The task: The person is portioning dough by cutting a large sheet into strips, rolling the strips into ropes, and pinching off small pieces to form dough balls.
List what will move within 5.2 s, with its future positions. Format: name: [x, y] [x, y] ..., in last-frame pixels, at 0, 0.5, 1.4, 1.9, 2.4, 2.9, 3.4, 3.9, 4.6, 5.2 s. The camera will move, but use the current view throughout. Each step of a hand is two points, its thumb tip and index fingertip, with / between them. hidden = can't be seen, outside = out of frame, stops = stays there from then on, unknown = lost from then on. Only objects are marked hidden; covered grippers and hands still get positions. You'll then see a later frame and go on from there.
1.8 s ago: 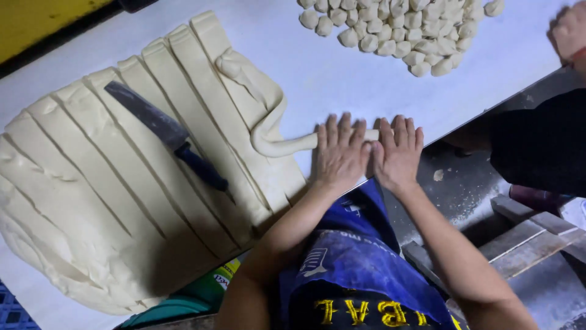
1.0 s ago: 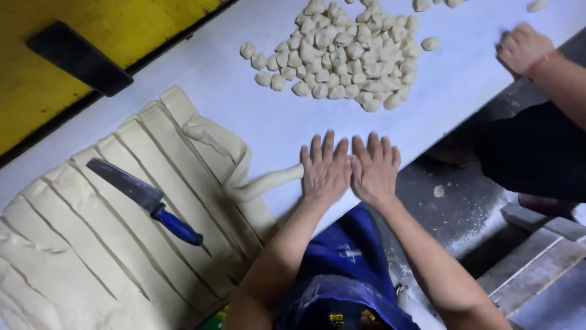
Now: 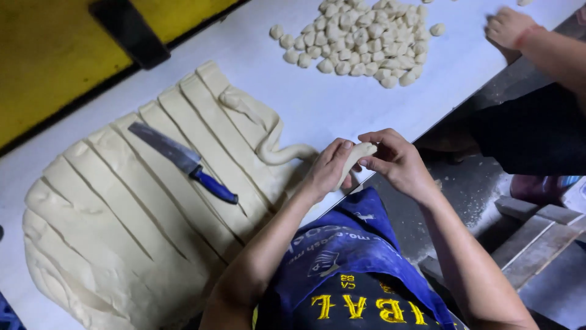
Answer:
long dough rope: [279, 157] [272, 157] [270, 152] [274, 154] [271, 153] [269, 151] [269, 152] [265, 152] [272, 147] [271, 150]
small dough piece: hidden hidden hidden [346, 150] [361, 100] [349, 85] stops
small dough piece: hidden hidden hidden hidden hidden [352, 143] [366, 90] stops
left hand: [349, 140]/[360, 155] [332, 137]/[341, 168] [323, 129]/[342, 141] [336, 136]/[347, 165] [348, 145]/[354, 150] [343, 135]/[346, 166] [348, 115]/[338, 130] [371, 174]/[373, 175] [343, 141]/[344, 157] [335, 126]/[341, 144]
right hand: [360, 161]/[361, 141] [340, 161]/[336, 144] [365, 171]/[366, 155] [340, 156]/[340, 132] [359, 131]/[371, 102] [351, 136]/[345, 138] [334, 158]/[336, 139] [365, 107]/[368, 116] [353, 131]/[347, 139] [340, 144]/[341, 128]

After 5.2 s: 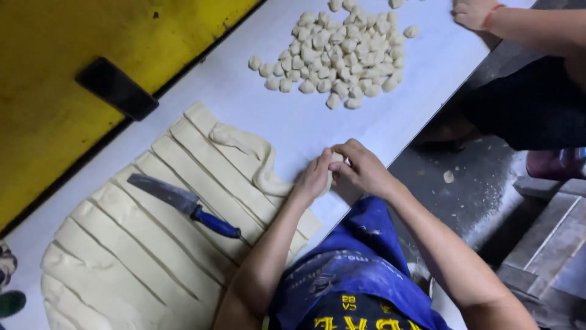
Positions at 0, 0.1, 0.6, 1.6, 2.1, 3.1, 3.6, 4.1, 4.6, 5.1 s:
long dough rope: [265, 177] [264, 173] [265, 170] [264, 168] [267, 162] [269, 160] [274, 156] [270, 156] [268, 151] [269, 150]
small dough piece: hidden [332, 150] [324, 134] [306, 100] stops
left hand: [324, 142]/[334, 158] [327, 152]/[338, 166] [318, 136]/[322, 137] [311, 142]/[324, 167] [311, 159]/[304, 139] [312, 141]/[326, 148] [330, 151]/[332, 147] [310, 138]/[324, 167] [305, 129]/[311, 132] [334, 161]/[337, 165]
right hand: [331, 161]/[330, 144] [328, 151]/[330, 143] [322, 173]/[317, 154] [316, 157]/[314, 139] [323, 154]/[319, 125] [314, 159]/[315, 146] [333, 114]/[340, 83] [319, 139]/[316, 142] [308, 169]/[303, 147] [325, 113]/[336, 120]

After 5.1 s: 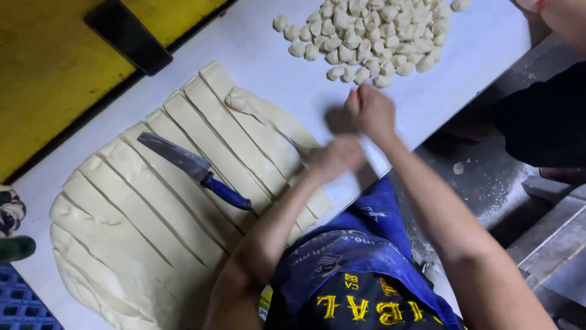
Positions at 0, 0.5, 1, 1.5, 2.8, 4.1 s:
long dough rope: [288, 126] [285, 125] [285, 126] [286, 128] [362, 119] [378, 131]
left hand: [356, 145]/[359, 150] [325, 117]/[338, 138] [341, 132]/[341, 145] [249, 95]/[237, 93] [344, 103]/[336, 85] [345, 133]/[337, 114]
right hand: [350, 92]/[361, 101] [330, 128]/[331, 114] [350, 128]/[349, 122] [318, 171]/[322, 141] [349, 116]/[346, 101] [355, 141]/[355, 119]

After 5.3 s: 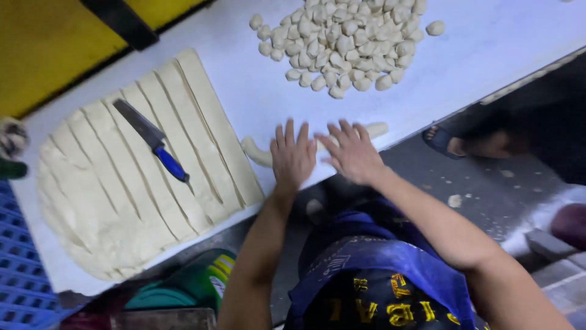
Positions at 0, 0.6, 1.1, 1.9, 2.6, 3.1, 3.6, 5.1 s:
long dough rope: [316, 145] [303, 161] [321, 156] [310, 159] [288, 198] [245, 187] [269, 183] [240, 182]
small dough piece: hidden hidden hidden hidden hidden [286, 161] [317, 131] [191, 47]
left hand: [313, 141]/[306, 123] [333, 162]/[325, 143] [343, 157]/[328, 139] [318, 167]/[307, 162] [279, 161]/[304, 172] [259, 158]/[286, 184] [315, 169]/[323, 173] [260, 157]/[269, 179]
right hand: [325, 159]/[320, 137] [338, 165]/[333, 144] [349, 155]/[336, 140] [363, 149]/[358, 132] [302, 174]/[293, 154] [266, 180]/[265, 153] [301, 130]/[317, 133] [267, 150]/[270, 158]

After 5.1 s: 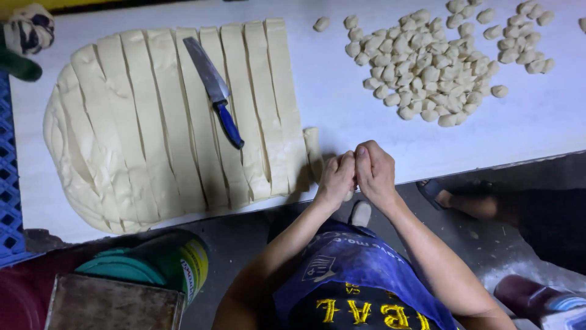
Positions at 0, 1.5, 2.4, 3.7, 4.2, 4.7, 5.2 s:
long dough rope: [319, 170] [331, 171] [322, 167] [334, 169] [332, 168] [338, 167] [345, 172]
left hand: [351, 152]/[355, 177] [350, 135]/[361, 156] [357, 139]/[359, 158] [350, 125]/[342, 132] [389, 176]/[380, 188] [360, 135]/[363, 161] [362, 121]/[352, 132]
right hand: [364, 148]/[356, 157] [351, 148]/[355, 133] [358, 144]/[356, 141] [345, 160]/[348, 141] [375, 98]/[380, 106] [368, 136]/[363, 141] [355, 157]/[358, 137]

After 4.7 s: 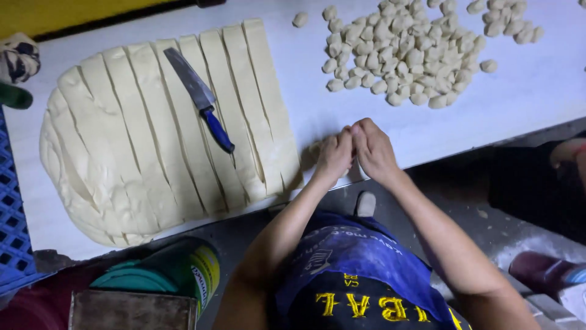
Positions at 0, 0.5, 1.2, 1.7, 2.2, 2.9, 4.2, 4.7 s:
long dough rope: [330, 160] [337, 165] [331, 172] [342, 166] [348, 141] [341, 156] [353, 155] [342, 146]
small dough piece: hidden [353, 142] [364, 96] stops
left hand: [349, 126]/[355, 152] [347, 112]/[341, 123] [351, 115]/[355, 125] [355, 135]/[355, 151] [345, 120]/[357, 134] [344, 113]/[354, 124] [361, 129]/[364, 147] [345, 116]/[348, 143]
right hand: [356, 126]/[353, 132] [345, 149]/[346, 128] [346, 159]/[344, 129] [359, 106]/[364, 119] [351, 134]/[355, 116] [349, 140]/[353, 121] [371, 112]/[369, 126] [346, 143]/[348, 128]

